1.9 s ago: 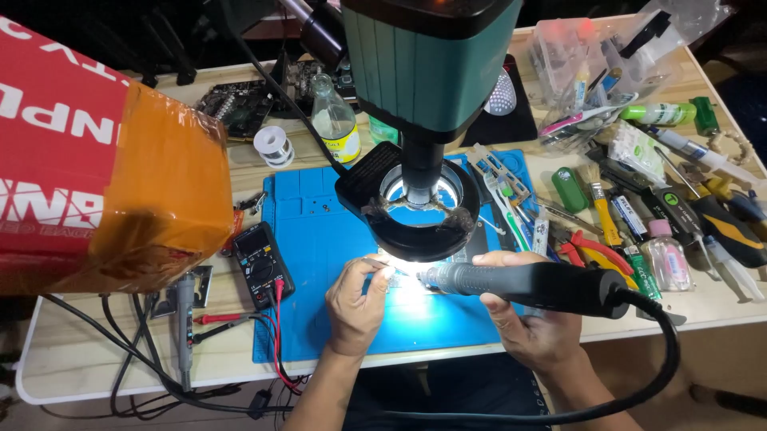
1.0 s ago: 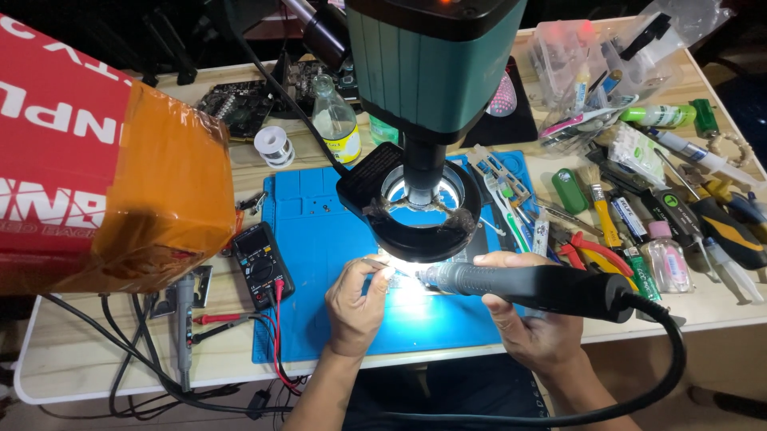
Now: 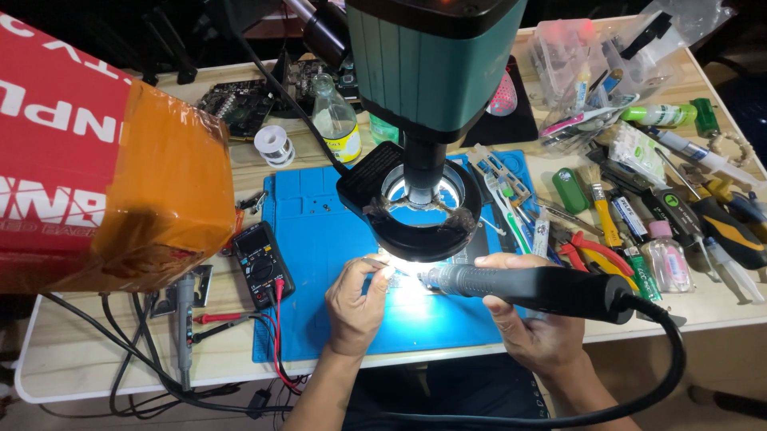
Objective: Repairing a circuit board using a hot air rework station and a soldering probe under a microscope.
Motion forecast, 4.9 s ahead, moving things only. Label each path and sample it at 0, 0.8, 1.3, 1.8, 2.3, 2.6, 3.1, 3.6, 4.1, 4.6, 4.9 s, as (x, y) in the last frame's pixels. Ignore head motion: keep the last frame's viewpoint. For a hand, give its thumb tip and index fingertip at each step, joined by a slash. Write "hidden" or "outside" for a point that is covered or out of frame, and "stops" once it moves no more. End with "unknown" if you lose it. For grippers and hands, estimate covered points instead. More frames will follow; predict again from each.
black hot air gun: (532, 287) (558, 304) (561, 330) (554, 333) (545, 333) (552, 334) (560, 332) (567, 341) (465, 372) outside outside
metal tweezers: (383, 265) (382, 263) (382, 265) (381, 263) (379, 259) (380, 260) (380, 259) (366, 255) (347, 255) (348, 266) (348, 266)
left hand: (385, 270)/(384, 270) (382, 271)/(383, 270) (384, 270)/(383, 270) (384, 271)/(382, 266) (386, 267)/(383, 266) (386, 266)/(383, 264) (386, 265)/(384, 264) (366, 259)/(363, 251) (354, 273)/(337, 242) outside outside
right hand: (488, 299)/(492, 265) (508, 306)/(502, 270) (517, 324)/(554, 294) (512, 329)/(544, 297) (506, 330)/(541, 299) (511, 330)/(547, 300) (515, 329)/(543, 295) (520, 335)/(555, 300) (443, 386)/(465, 361) outside outside

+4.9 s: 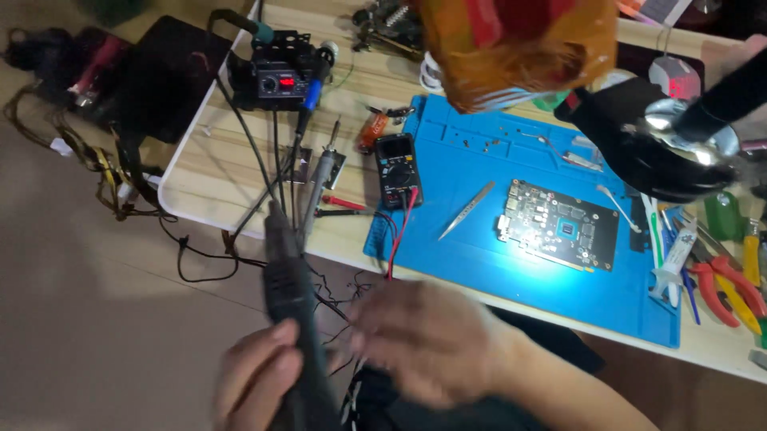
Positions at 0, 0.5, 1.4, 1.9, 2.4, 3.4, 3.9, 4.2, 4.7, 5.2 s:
black hot air gun: (296, 335) (232, 388) (451, 317) (497, 266) (501, 250) (703, 397) (726, 375) (711, 363) (707, 359) (711, 353)
metal tweezers: (466, 211) (466, 211) (466, 211) (466, 211) (466, 211) (466, 211) (476, 200) (483, 193) (472, 185) (472, 185)
blue-handled soldering iron: (314, 89) (310, 96) (633, 308) (647, 317) (640, 295) outside outside outside outside outside
left hand: (312, 380)/(294, 346) (224, 385)/(222, 387) (503, 319)/(493, 265) (546, 277)/(532, 231) (545, 260)/(538, 219) (715, 380)/(759, 372) (526, 211)/(520, 218) (464, 202)/(461, 188) (499, 246)/(512, 214) (496, 240)/(507, 213)
right hand: (407, 377)/(354, 345) (320, 100)/(306, 74) (625, 310)/(626, 300) (621, 311)/(615, 297) (618, 297)/(615, 283) (682, 408)/outside (681, 364)/(753, 397) (682, 355)/(724, 376) (673, 345)/(717, 363) (690, 352)/(715, 359)

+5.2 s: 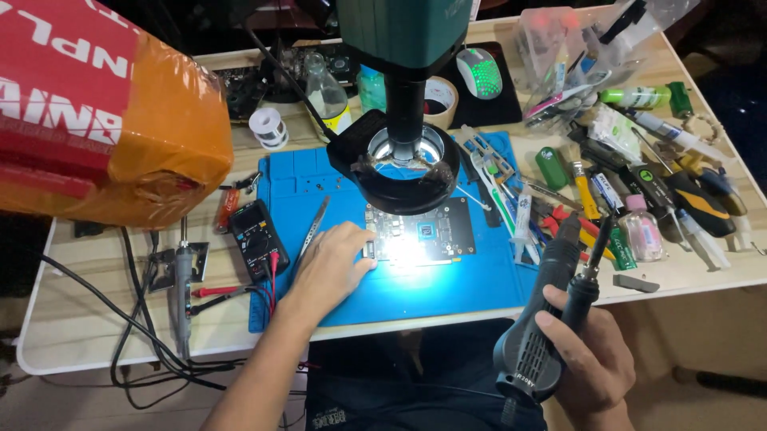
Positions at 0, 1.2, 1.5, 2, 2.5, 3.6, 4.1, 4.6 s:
black hot air gun: (542, 309) (443, 383) (415, 381) (336, 344) (330, 304) (347, 316) (345, 329) (311, 300)
blue-handled soldering iron: (581, 293) (464, 360) (433, 371) (482, 312) (480, 286) (473, 300) stops
left hand: (373, 264)/(374, 235) (432, 371)/(454, 342) (407, 389)/(421, 359) (386, 338)/(368, 299) (382, 301)/(357, 269) (391, 318)/(363, 287) (372, 342)/(349, 319) (317, 318)/(304, 305)
right hand: (532, 312)/(541, 315) (461, 395)/(438, 390) (430, 415)/(422, 383) (474, 325)/(489, 298) (477, 284)/(469, 272) (468, 296)/(460, 287) (469, 301)/(461, 292) (466, 306)/(462, 293)

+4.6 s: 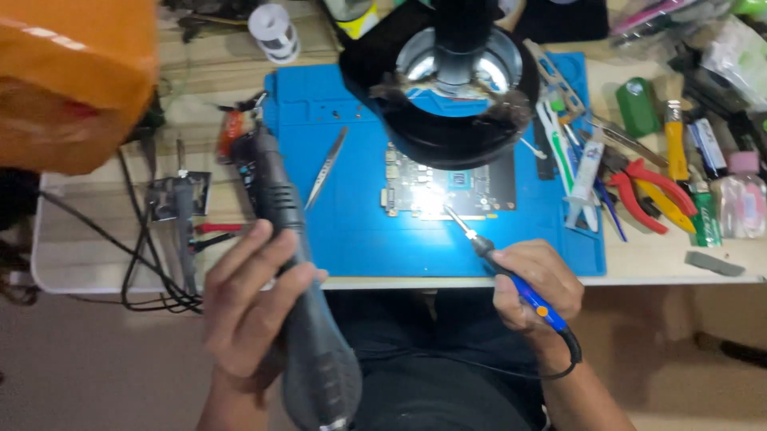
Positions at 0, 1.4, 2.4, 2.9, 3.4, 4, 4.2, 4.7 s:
black hot air gun: (300, 287) outside outside (21, 125) hidden hidden hidden hidden
blue-handled soldering iron: (506, 272) (410, 292) (88, 99) hidden hidden hidden hidden hidden
dark flat metal bar: (544, 153) (544, 153) (544, 153) (544, 153) hidden hidden hidden (660, 83)
white cotton swab: (530, 146) (530, 146) (530, 146) hidden hidden (532, 115) (560, 106) (568, 103)
left hand: (322, 275)/(306, 263) outside (39, 194)/(62, 152) (52, 212)/(66, 175) (202, 111)/(226, 93) (334, 329)/(348, 316) (355, 329)/(370, 321) (380, 312)/(394, 304)
right hand: (501, 273)/(497, 256) (411, 314)/(401, 294) (94, 106)/(69, 89) (65, 67)/(54, 32) (508, 174)/(513, 171) (572, 138)/(578, 146) (610, 120)/(609, 138) (700, 99)/(690, 119)

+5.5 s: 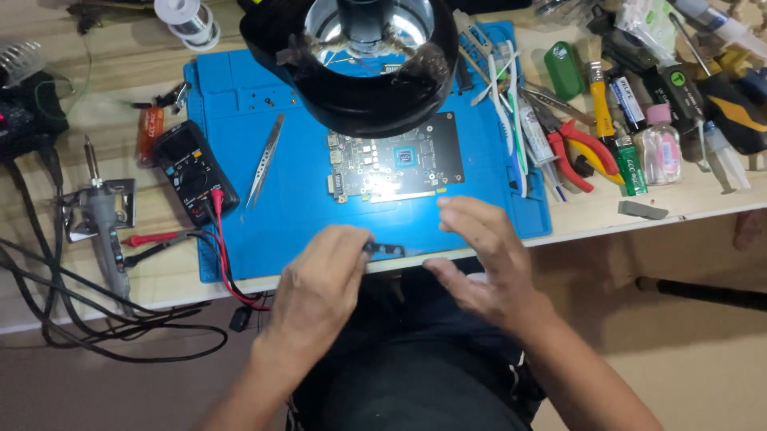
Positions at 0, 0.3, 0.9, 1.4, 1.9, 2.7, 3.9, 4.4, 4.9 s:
dark flat metal bar: (378, 249) (402, 190) (392, 159) (384, 163) stops
left hand: (369, 251)/(372, 243) (366, 183)/(362, 189) (362, 167)/(366, 161) (353, 166)/(358, 157) (350, 170)/(353, 157) (341, 163)/(343, 159) (277, 254)/(273, 240) (129, 321)/(117, 311) (290, 256)/(289, 247)
right hand: (427, 258)/(439, 219) (418, 194)/(420, 165) (415, 162)/(410, 147) (413, 165)/(407, 157) (413, 167)/(407, 157) (407, 161)/(402, 165) (436, 209)/(430, 209) stops

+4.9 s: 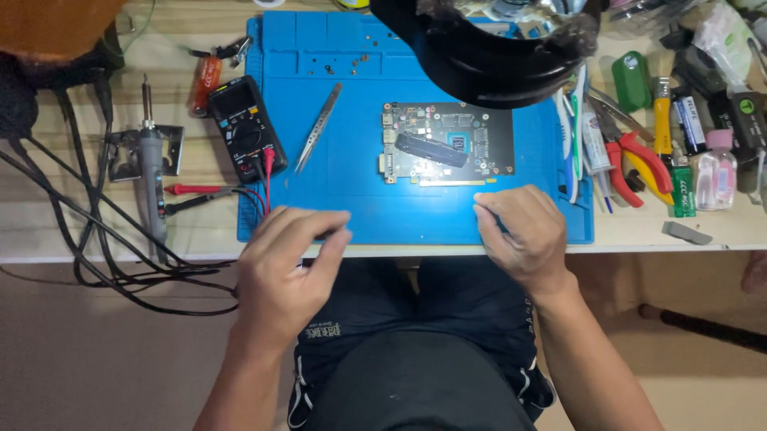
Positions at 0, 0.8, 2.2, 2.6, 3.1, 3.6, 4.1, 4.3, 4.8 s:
dark flat metal bar: (431, 148) (435, 149) (443, 163) (439, 151) (440, 147) (446, 151) (447, 152) (436, 147) (440, 149)
left hand: (344, 226)/(345, 217) (404, 145)/(416, 134) (417, 170)/(418, 155) (412, 158)/(420, 144) (411, 156)/(419, 145) (419, 160)/(423, 162) (418, 157)/(425, 150) (415, 156)/(423, 145) (410, 157)/(417, 145)
right hand: (480, 202)/(474, 202) (484, 199)/(478, 202) (482, 163)/(482, 138) (461, 159)/(456, 142) (465, 158)/(456, 135) (475, 159)/(467, 146) (472, 161)/(467, 152) (455, 159)/(452, 151) (453, 162)/(449, 141)

